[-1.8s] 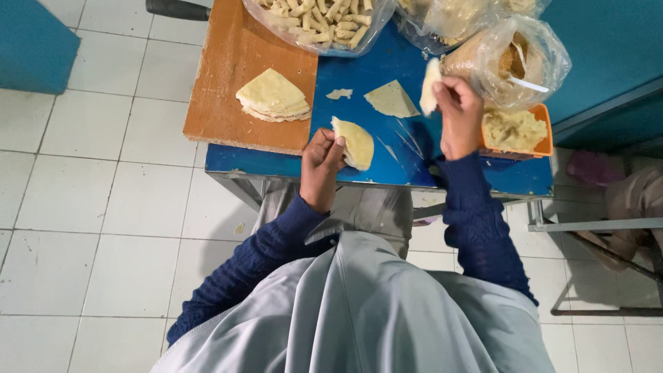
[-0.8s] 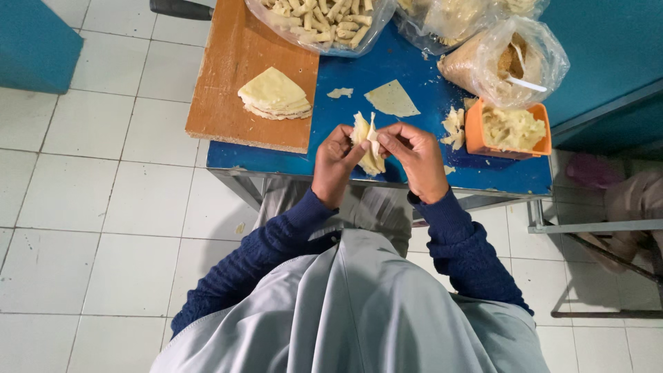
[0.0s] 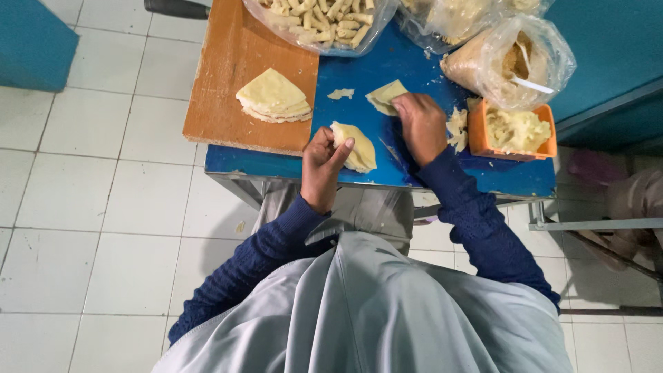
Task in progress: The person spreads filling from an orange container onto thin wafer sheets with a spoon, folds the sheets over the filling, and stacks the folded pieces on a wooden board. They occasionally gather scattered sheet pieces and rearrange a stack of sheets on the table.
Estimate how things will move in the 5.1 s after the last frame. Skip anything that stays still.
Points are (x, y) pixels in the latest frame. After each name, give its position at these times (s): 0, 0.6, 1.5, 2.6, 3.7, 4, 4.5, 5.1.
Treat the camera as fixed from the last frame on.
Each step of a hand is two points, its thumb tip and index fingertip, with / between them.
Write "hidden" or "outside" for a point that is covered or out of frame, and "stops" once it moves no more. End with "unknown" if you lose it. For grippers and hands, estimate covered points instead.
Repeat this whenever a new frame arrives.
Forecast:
thin wafer sheet: hidden hidden hidden hidden (368, 142) (415, 108) (421, 71) (391, 110)
right hand: (400, 101)/(399, 102) (380, 139)/(382, 126) (391, 125)/(392, 120) (400, 99)/(405, 97) (372, 142)/(373, 137) (425, 104)/(423, 100) (429, 72)/(426, 70) (390, 135)/(383, 122)

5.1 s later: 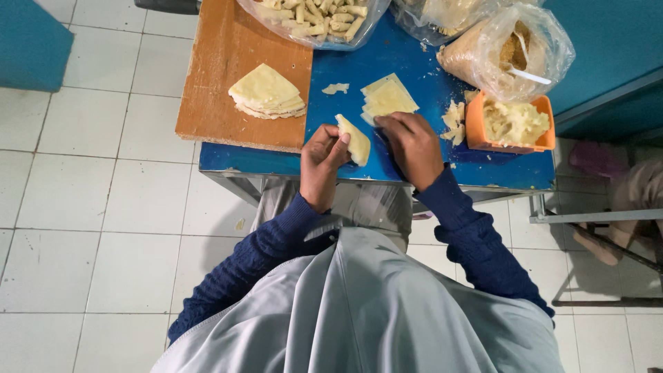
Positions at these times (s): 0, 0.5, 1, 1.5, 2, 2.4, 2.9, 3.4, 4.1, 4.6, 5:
small bunch of wafer sheets: (354, 140) (369, 145) (356, 139) (346, 142) (370, 144) (382, 136) (386, 126) (398, 124) stops
small bunch of wafer sheets: (264, 86) (264, 86) (264, 86) (264, 86) (264, 86) (264, 86) (264, 86) (264, 86) (275, 61) (335, 99) (344, 129)
thin wafer sheet: hidden hidden (405, 126) (386, 111) (389, 112) hidden hidden hidden hidden hidden hidden
left hand: (347, 136)/(345, 139) (358, 138)/(363, 143) (343, 137)/(339, 141) (346, 140)/(332, 142) (368, 143)/(367, 124) (373, 132)/(367, 98) (372, 134)/(377, 76) (294, 123)/(302, 110) (270, 119)/(270, 97) (335, 119)/(328, 110) (347, 138)/(343, 136)
right hand: (387, 129)/(380, 117) (376, 137)/(369, 135) (417, 116)/(415, 117) (392, 132)/(385, 121) (391, 136)/(395, 138) (392, 131)/(398, 115) (394, 126)/(408, 100) (357, 111)/(353, 99) (295, 64)/(293, 63) (357, 113)/(357, 114) (359, 136)/(356, 138)

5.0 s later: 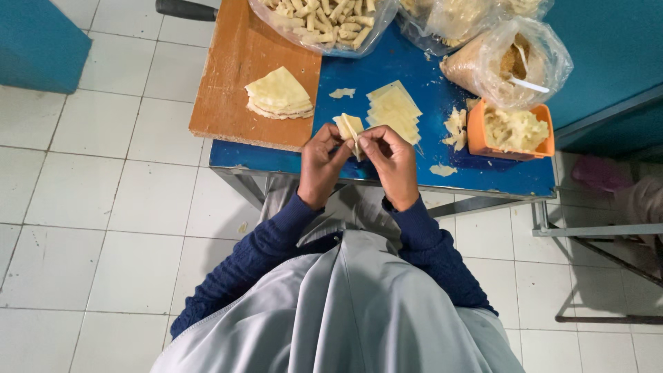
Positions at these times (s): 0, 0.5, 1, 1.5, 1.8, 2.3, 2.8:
small bunch of wafer sheets: (349, 133) (354, 143) (342, 138) (372, 155) (365, 158) (338, 146) (372, 156)
thin wafer sheet: (354, 136) (412, 137) (388, 136) (393, 133) hidden hidden hidden
thin wafer sheet: hidden hidden hidden (377, 154) (403, 151) (389, 143) (392, 137)
left hand: (352, 142)/(348, 140) (344, 141)/(336, 143) (329, 137)/(335, 141) (367, 158)/(364, 160) (347, 151)/(344, 156) (336, 142)/(322, 149) (377, 158)/(361, 134)
right hand: (363, 139)/(360, 141) (437, 130)/(434, 128) (391, 156)/(392, 153) (375, 164)/(381, 154) (420, 148)/(419, 146) (390, 161)/(387, 152) (391, 163)/(394, 163)

